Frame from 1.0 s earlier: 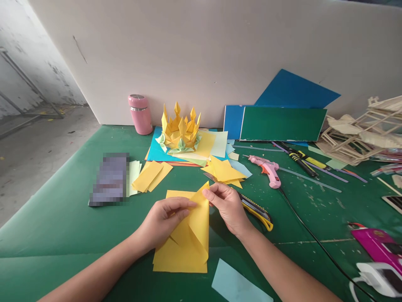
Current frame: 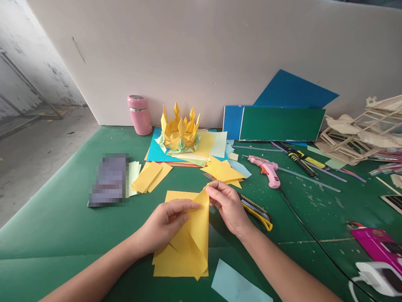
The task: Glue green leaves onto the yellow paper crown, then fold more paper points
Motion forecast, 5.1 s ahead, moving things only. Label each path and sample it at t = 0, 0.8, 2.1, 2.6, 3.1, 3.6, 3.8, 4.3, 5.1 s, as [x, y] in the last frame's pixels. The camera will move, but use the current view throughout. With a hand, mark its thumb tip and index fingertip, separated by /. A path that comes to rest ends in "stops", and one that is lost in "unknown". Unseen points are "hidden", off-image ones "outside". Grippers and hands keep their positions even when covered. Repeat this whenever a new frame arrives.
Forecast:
folded yellow paper: [194, 230] [194, 236] [191, 230] [169, 193] [185, 203] [190, 211] [191, 214] [191, 213] [190, 210]
left hand: [188, 216]/[200, 209] [185, 220]/[203, 209] [181, 224]/[197, 190] [159, 188]/[156, 159] [177, 196]/[169, 166] [181, 200]/[178, 175] [184, 207]/[182, 178] [184, 210]/[184, 177] [125, 175]/[123, 162]
right hand: [206, 188]/[208, 193] [205, 185]/[208, 194] [196, 198]/[203, 207] [194, 204]/[203, 211] [198, 197]/[198, 196] [198, 201]/[192, 202] [195, 206]/[193, 211] [193, 208]/[189, 208] [195, 206]/[191, 206]

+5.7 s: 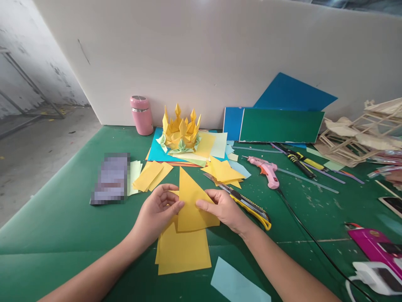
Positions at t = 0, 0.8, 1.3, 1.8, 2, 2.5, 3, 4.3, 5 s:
folded yellow paper: [192, 206] [197, 215] [197, 218] [197, 218] [197, 218] [196, 217] [197, 217] [191, 208] [192, 195]
left hand: [187, 201]/[177, 192] [187, 209]/[190, 199] [189, 212]/[193, 189] [188, 214]/[193, 189] [188, 214]/[193, 189] [188, 217]/[194, 189] [188, 219]/[193, 188] unknown
right hand: [195, 203]/[190, 201] [197, 198]/[205, 206] [196, 199]/[207, 208] [196, 201]/[205, 208] [196, 202]/[205, 208] [195, 202]/[205, 208] [195, 202]/[206, 209] [201, 196]/[209, 203] [201, 198]/[194, 186]

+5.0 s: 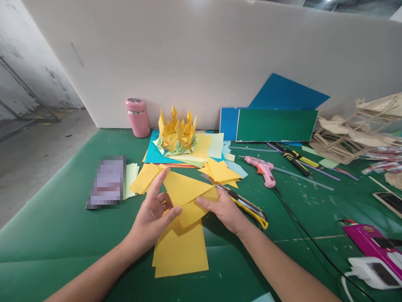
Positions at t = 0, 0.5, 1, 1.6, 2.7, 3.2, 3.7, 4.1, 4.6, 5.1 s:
folded yellow paper: [188, 197] [189, 196] [187, 201] [192, 208] [182, 221] [182, 212] [183, 210] stops
left hand: [179, 203]/[165, 168] [177, 204]/[168, 169] [160, 190]/[156, 163] [165, 194]/[171, 196] [175, 211]/[186, 209] [168, 223]/[178, 218] [176, 215]/[183, 203] [174, 212]/[185, 213] [174, 212]/[187, 211] [175, 212]/[189, 212]
right hand: [196, 200]/[190, 188] [205, 195]/[201, 185] [199, 194]/[205, 196] [200, 201]/[202, 189] [186, 246]/[185, 234] [190, 215]/[192, 219] [190, 209]/[199, 211] [191, 207]/[192, 207] [193, 207]/[187, 201] [196, 205]/[191, 204]

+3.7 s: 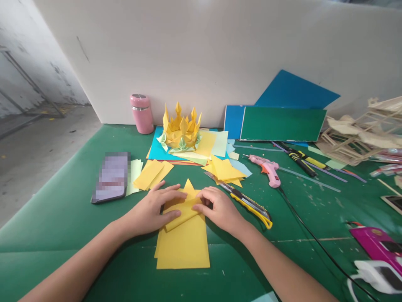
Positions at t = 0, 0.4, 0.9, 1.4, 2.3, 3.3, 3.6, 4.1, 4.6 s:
yellow utility knife: [246, 201] [246, 201] [246, 201] [246, 201] [246, 201] [246, 201] [246, 201] [246, 201] [237, 195]
left hand: [180, 211]/[186, 200] [177, 208]/[188, 209] [178, 208]/[191, 207] [179, 208]/[193, 209] [178, 208]/[192, 208] [176, 209]/[189, 214] [178, 209]/[190, 213] [181, 216]/[192, 208] [183, 220]/[192, 204]
right hand: [194, 206]/[203, 208] [194, 203]/[195, 204] [196, 204]/[191, 198] [200, 202]/[195, 200] [208, 208]/[196, 217] [179, 232]/[168, 233] [188, 221]/[180, 225] [221, 199]/[213, 212] [233, 196]/[233, 195]

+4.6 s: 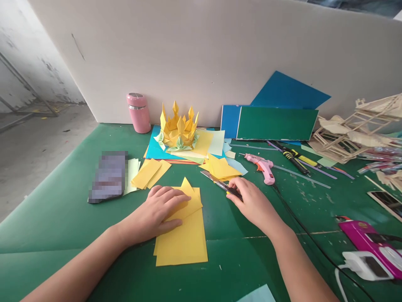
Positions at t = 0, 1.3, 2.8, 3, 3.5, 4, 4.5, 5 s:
yellow utility knife: [234, 192] [223, 198] [222, 199] [220, 200] [219, 201] [215, 203] [214, 204] [208, 208]
left hand: [181, 218]/[190, 202] [174, 205]/[189, 208] [179, 204]/[190, 205] stops
right hand: [230, 194]/[230, 193] [218, 201]/[206, 201] [215, 205]/[204, 205] [214, 206]/[203, 206] [212, 208]/[202, 208] [209, 210]/[197, 211] [208, 212]/[197, 213] [204, 214]/[192, 216]

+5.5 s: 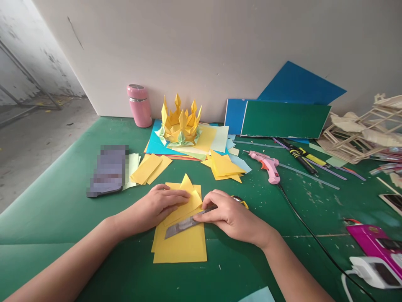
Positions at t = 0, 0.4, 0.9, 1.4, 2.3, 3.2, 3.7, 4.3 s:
folded yellow paper: [188, 200] [189, 200] [189, 201] [189, 211] [213, 175] [226, 167] stops
yellow utility knife: [207, 212] [228, 190] [238, 196] stops
yellow paper offcut: hidden hidden [181, 210] [148, 170] [150, 162] [148, 169] stops
yellow paper sheet: [180, 235] [180, 235] [180, 235] [180, 235] [180, 235] [181, 221] stops
left hand: [179, 203]/[192, 202] [175, 203]/[191, 205] [176, 211]/[194, 203] [151, 171]/[157, 171] [162, 179]/[162, 172] [180, 207]/[182, 187] [180, 206]/[184, 189] [176, 196]/[182, 184]
right hand: [204, 216]/[192, 219] [225, 189]/[214, 183] [196, 213]/[187, 188] [193, 219]/[186, 194] [222, 191]/[214, 184] [192, 209]/[187, 194] [193, 208]/[184, 196] [199, 202]/[197, 177]

